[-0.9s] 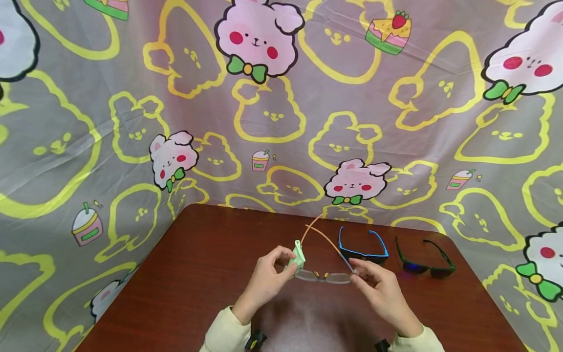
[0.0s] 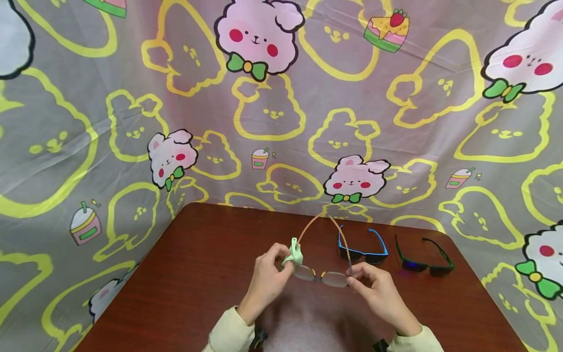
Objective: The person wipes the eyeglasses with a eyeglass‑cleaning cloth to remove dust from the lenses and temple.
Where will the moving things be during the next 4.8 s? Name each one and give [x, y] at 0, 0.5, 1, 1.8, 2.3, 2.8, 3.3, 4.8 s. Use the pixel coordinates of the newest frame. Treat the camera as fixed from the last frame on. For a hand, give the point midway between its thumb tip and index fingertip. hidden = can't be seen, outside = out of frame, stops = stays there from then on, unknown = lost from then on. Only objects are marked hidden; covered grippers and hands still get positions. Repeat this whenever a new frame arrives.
clear eyeglasses with orange temples: [319, 270] [320, 268] [321, 265] [321, 266] [320, 266] [324, 262] stops
light green cleaning cloth: [294, 254] [292, 252] [284, 248] [305, 264] [298, 262] [301, 260] [307, 262] [304, 253]
left hand: [289, 260] [288, 249] [282, 246] [304, 271] [297, 268] [305, 266] [307, 269] [306, 265]

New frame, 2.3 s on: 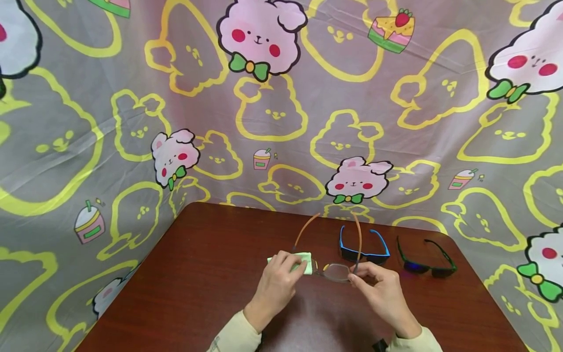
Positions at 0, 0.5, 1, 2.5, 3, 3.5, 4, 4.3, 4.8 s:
light green cleaning cloth: [300, 262] [303, 261] [309, 262] [306, 253] [309, 258] [318, 259] [323, 261] [324, 261] [327, 263]
left hand: [299, 268] [306, 266] [308, 270] [308, 265] [311, 269] [319, 267] [323, 274] [325, 276] [334, 279]

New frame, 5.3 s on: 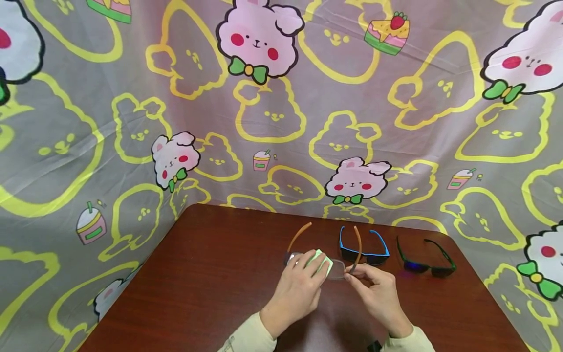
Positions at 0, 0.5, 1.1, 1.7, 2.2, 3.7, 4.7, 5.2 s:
clear eyeglasses with orange temples: [320, 263] [322, 262] [322, 261] [324, 260] [326, 263] [334, 257] [327, 264] [327, 264]
light green cleaning cloth: [322, 262] [327, 262] [326, 263] [332, 265] [337, 267] [284, 245] [298, 254] [296, 260]
left hand: [325, 273] [331, 274] [330, 271] [334, 272] [338, 278] [288, 242] [297, 256] [294, 259]
right hand: [346, 275] [348, 273] [348, 273] [350, 272] [353, 270] [361, 269] [354, 273] [354, 273]

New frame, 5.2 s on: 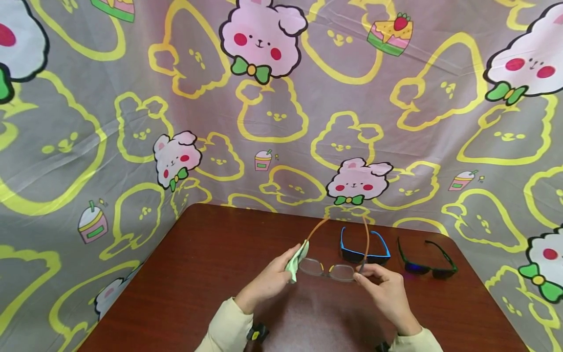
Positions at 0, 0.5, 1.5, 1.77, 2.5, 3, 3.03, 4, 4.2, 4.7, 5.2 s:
clear eyeglasses with orange temples: [328, 265] [327, 266] [319, 270] [318, 271] [315, 277] [313, 276] [313, 276] [314, 275] [316, 275] [322, 283] [327, 291]
light green cleaning cloth: [297, 260] [297, 259] [293, 256] [294, 254] [293, 249] [285, 248] [285, 248] [276, 243] [274, 240] [264, 231] [274, 236]
left hand: [296, 260] [298, 257] [297, 258] [298, 254] [297, 248] [288, 244] [287, 244] [277, 239] [275, 236] [265, 228] [278, 233]
right hand: [355, 274] [353, 275] [345, 281] [343, 282] [339, 288] [340, 285] [340, 285] [343, 287] [343, 288] [346, 282] [348, 278]

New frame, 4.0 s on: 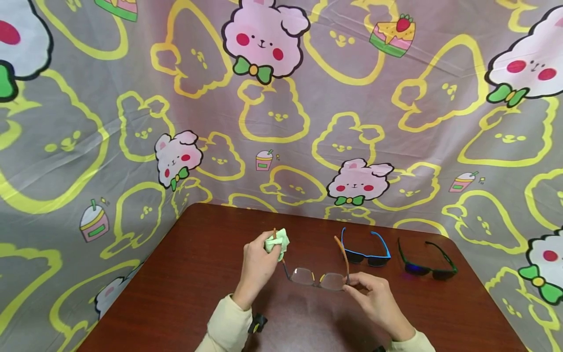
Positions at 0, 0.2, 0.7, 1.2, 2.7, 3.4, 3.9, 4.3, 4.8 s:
clear eyeglasses with orange temples: [315, 275] [316, 276] [322, 283] [327, 291] [334, 298] [335, 297] [333, 297] [331, 303] [330, 306]
light green cleaning cloth: [277, 242] [275, 239] [265, 231] [275, 236] [322, 278] [325, 281] stops
left hand: [278, 239] [277, 236] [267, 228] [279, 233] [325, 277] stops
right hand: [344, 288] [344, 289] [347, 282] [349, 279] [337, 278] [341, 278] [337, 278] [333, 281] [332, 283]

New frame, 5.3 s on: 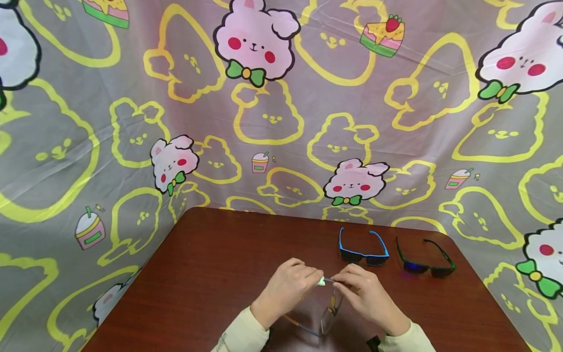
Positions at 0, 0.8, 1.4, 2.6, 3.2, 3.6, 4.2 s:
clear eyeglasses with orange temples: [327, 307] [330, 308] [332, 311] [338, 311] [342, 312] [353, 311] [371, 319]
light green cleaning cloth: [320, 281] [308, 278] [304, 276] [301, 275] [301, 272] [293, 269] [277, 280]
left hand: [320, 279] [309, 277] [306, 274] [304, 274] [303, 272] [295, 269] [280, 278]
right hand: [332, 285] [339, 288] [342, 288] [348, 288] [353, 289] [367, 288] [391, 295]

